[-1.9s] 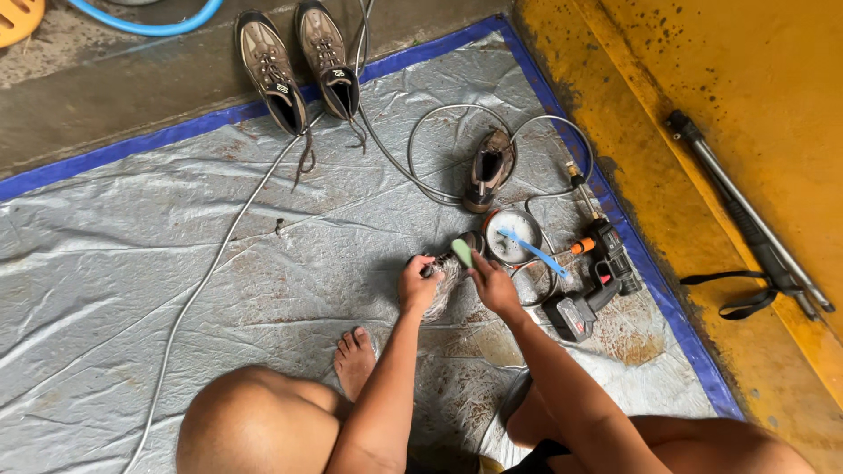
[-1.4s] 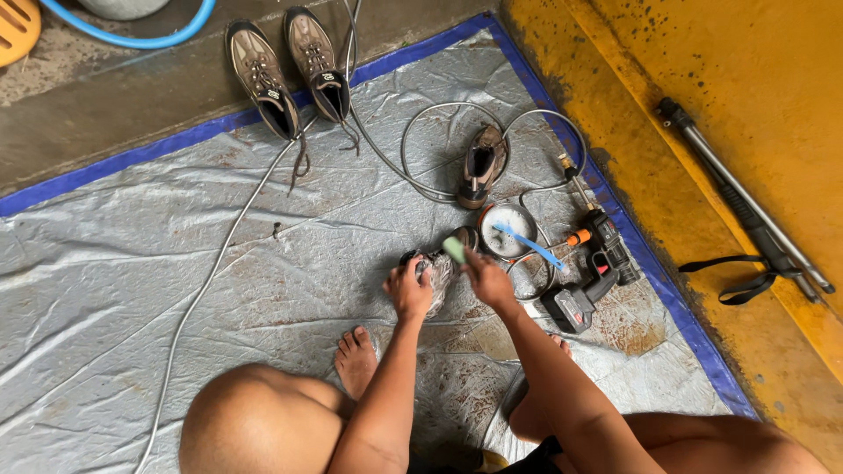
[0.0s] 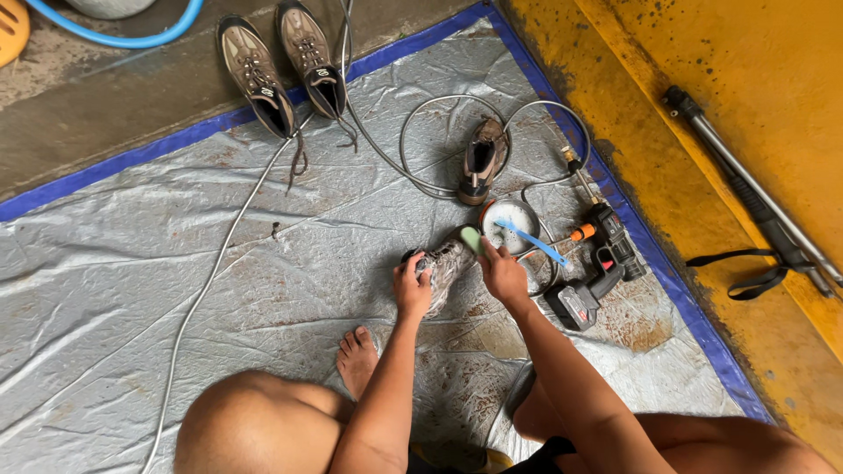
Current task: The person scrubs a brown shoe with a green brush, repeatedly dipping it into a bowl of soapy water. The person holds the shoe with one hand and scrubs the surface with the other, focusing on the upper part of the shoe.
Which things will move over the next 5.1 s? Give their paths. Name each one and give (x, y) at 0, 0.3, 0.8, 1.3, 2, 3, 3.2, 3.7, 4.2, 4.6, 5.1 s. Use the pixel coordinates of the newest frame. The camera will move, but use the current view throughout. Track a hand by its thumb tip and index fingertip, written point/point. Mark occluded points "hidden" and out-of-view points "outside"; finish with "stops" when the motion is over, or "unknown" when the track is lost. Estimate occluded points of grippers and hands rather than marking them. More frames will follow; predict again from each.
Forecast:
brown hiking shoe: (441, 267) (440, 268) (438, 261) (441, 265) (428, 284) (429, 281) (427, 278) (426, 280) (440, 289) (437, 269) (441, 251)
green scrub brush: (473, 241) (473, 242) (435, 261) (470, 242) (470, 260) (463, 273) (454, 280) (463, 267) (486, 277) (485, 281) (489, 252)
left hand: (428, 270)/(422, 251) (425, 269)/(419, 252) (416, 264)/(416, 248) (433, 280)/(414, 252) (418, 277)/(398, 257) (438, 295)/(389, 255) (439, 296)/(388, 258) (437, 296)/(387, 258) (424, 299)/(414, 255) (425, 268)/(406, 223) (452, 283)/(449, 257)
right hand: (480, 259)/(481, 237) (474, 259)/(480, 239) (429, 280)/(438, 260) (475, 263)/(479, 242) (474, 276)/(479, 257) (472, 291)/(468, 266) (467, 296)/(460, 272) (474, 286)/(467, 260) (479, 289)/(484, 285) (475, 286)/(476, 293) (483, 258)/(483, 266)

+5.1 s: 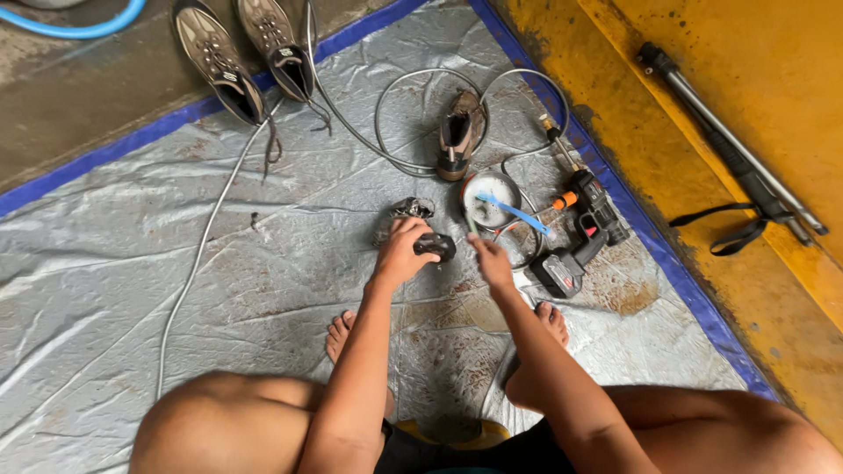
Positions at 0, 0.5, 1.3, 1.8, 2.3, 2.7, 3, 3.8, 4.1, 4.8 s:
brown hiking shoe: (424, 230) (421, 224) (416, 230) (413, 236) (410, 242) (413, 246) (411, 248) (421, 251) (412, 248) (407, 247)
green scrub brush: (473, 229) (487, 209) (444, 227) (430, 241) (421, 216) (422, 213) (421, 217) (419, 210) (415, 209) (403, 223)
left hand: (437, 262)/(432, 236) (429, 247)/(414, 219) (412, 214)/(407, 213) (400, 227)/(393, 218) (402, 220)/(399, 202) (389, 216)/(399, 199) (384, 216)/(398, 201) (393, 215)/(405, 200) (385, 211)/(401, 197) (373, 199)/(403, 192)
right hand: (467, 235)/(468, 244) (481, 222)/(489, 220) (447, 241)/(449, 233) (432, 255)/(435, 238) (419, 230)/(422, 219) (418, 226)/(426, 217) (420, 226)/(428, 220) (422, 222)/(430, 210) (420, 223)/(425, 205) (412, 239)/(413, 217)

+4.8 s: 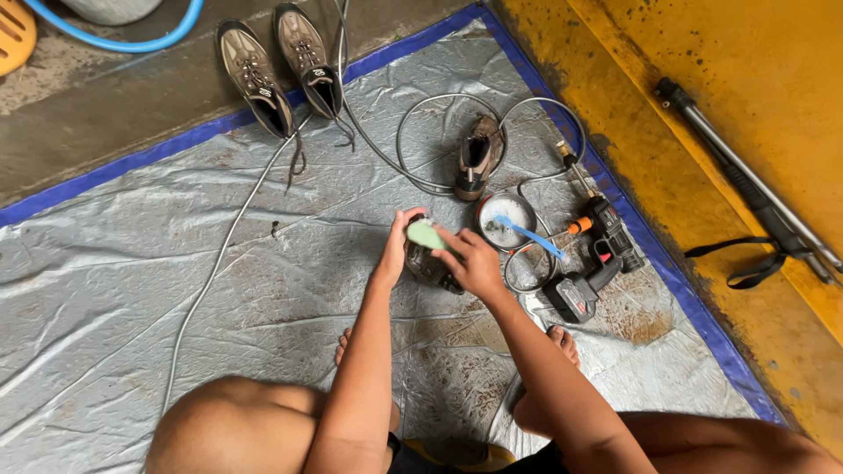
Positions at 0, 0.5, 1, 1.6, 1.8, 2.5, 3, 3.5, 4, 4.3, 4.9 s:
green scrub brush: (427, 236) (425, 247) (426, 241) (422, 241) (418, 248) (425, 252) (420, 248) (433, 235) (438, 228) (428, 247) (411, 259)
left hand: (400, 210)/(429, 206) (418, 225)/(425, 211) (423, 220)/(421, 208) (421, 218)/(419, 205) (415, 217)/(415, 205) (413, 216)/(411, 203) (415, 220)/(414, 206) (415, 223)/(415, 209) (415, 224)/(417, 209) stops
right hand: (435, 251)/(437, 230) (439, 257)/(434, 240) (441, 254)/(435, 236) (436, 252)/(430, 235) (432, 256)/(432, 245) (424, 276)/(432, 251) (416, 271)/(425, 251) (430, 250)/(437, 237) (435, 241)/(440, 235) (424, 260)/(432, 247) (410, 275)/(420, 251)

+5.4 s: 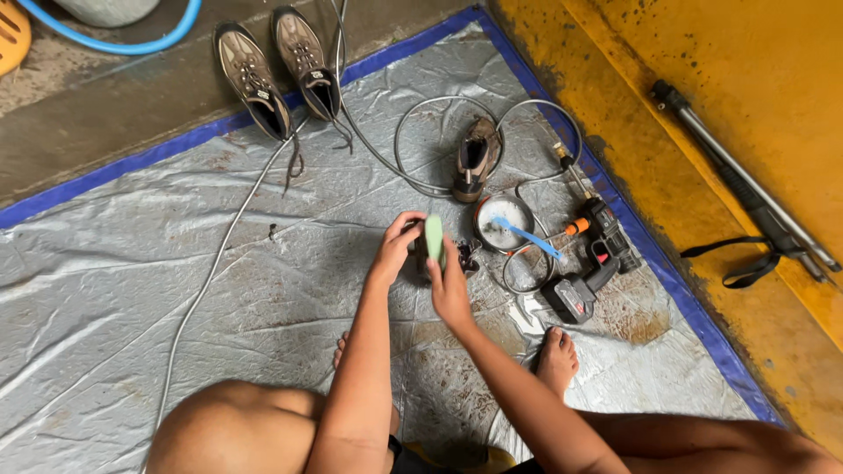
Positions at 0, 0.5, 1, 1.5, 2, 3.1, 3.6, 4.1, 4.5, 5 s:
brown hiking shoe: (435, 257) (434, 257) (437, 254) (437, 251) (441, 249) (437, 262) (443, 278) (436, 274) (429, 277) (421, 286)
green scrub brush: (433, 237) (435, 246) (439, 240) (440, 237) (444, 270) (445, 225) (427, 239) (451, 230) (450, 245) (446, 254)
left hand: (422, 223)/(425, 211) (429, 226)/(435, 219) (432, 225)/(437, 217) (435, 225)/(437, 218) (432, 228)/(435, 217) (435, 241)/(434, 222) (438, 263)/(435, 236) (430, 258)/(438, 228) (431, 261)/(432, 237) (429, 273)/(429, 250)
right hand: (428, 256)/(443, 231) (428, 264)/(443, 238) (430, 257)/(449, 233) (431, 254)/(451, 229) (436, 285)/(453, 261) (443, 235)/(446, 222) (437, 250)/(435, 231) (455, 243)/(455, 225) (453, 258)/(454, 241) (450, 267)/(451, 251)

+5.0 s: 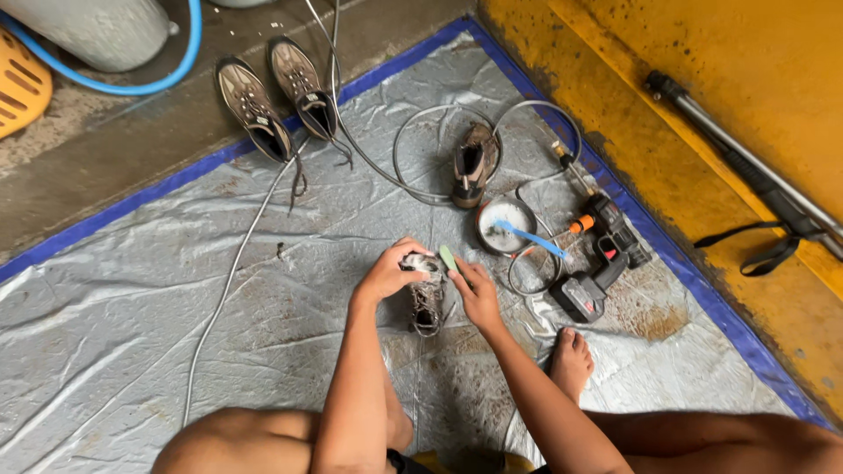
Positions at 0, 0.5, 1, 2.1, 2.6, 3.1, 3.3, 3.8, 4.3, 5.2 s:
brown hiking shoe: (424, 292) (416, 293) (415, 288) (417, 283) (414, 286) (407, 286) stops
green scrub brush: (448, 259) (433, 260) (436, 257) (435, 274) (430, 255) (428, 268) (432, 278) (433, 287) (439, 293) (419, 279)
left hand: (431, 279)/(430, 257) (417, 280)/(419, 256) (423, 262)/(420, 247) (427, 249)/(416, 245) (419, 254)/(407, 244) (412, 258)/(398, 244) (414, 260)/(399, 246) (398, 240)/(389, 251) (407, 248)/(390, 251) (413, 249)/(393, 243)
right hand: (452, 272)/(453, 257) (431, 274)/(437, 252) (437, 271)/(443, 252) (429, 288)/(443, 268) (425, 269)/(437, 248) (423, 281)/(434, 259) (427, 294)/(438, 272) (428, 302)/(436, 281) (434, 311)/(445, 290) (418, 295)/(425, 273)

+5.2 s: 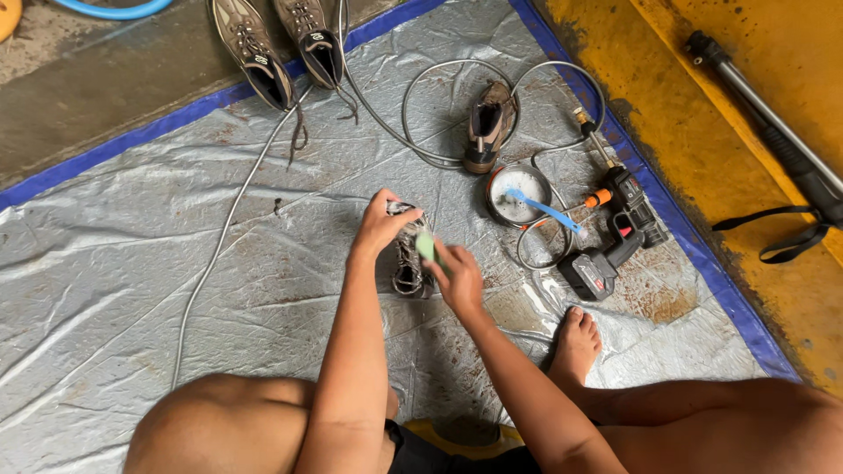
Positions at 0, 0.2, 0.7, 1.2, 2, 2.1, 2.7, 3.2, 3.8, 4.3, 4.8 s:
brown hiking shoe: (412, 253) (413, 252) (423, 259) (435, 250) (448, 251) (451, 251) (455, 257) (455, 257) (456, 256) (459, 255) (457, 262)
green scrub brush: (425, 246) (423, 278) (412, 242) (426, 254) (463, 200) (464, 200) (444, 226) (469, 204) (473, 204) (480, 203) (455, 223)
left hand: (423, 213)/(401, 205) (416, 221)/(397, 210) (428, 212)/(414, 208) (445, 211)/(440, 211) (454, 220)/(452, 195) (451, 222)/(452, 194) (460, 233)/(468, 198) stops
right hand: (424, 262)/(433, 239) (430, 288)/(427, 270) (428, 252)/(418, 236) (440, 258)/(426, 246) (463, 213)/(470, 192) (462, 209)/(469, 192) (449, 216)/(469, 227) (478, 194)/(487, 221) (482, 193)/(496, 218) (489, 194)/(491, 222) (462, 210)/(475, 230)

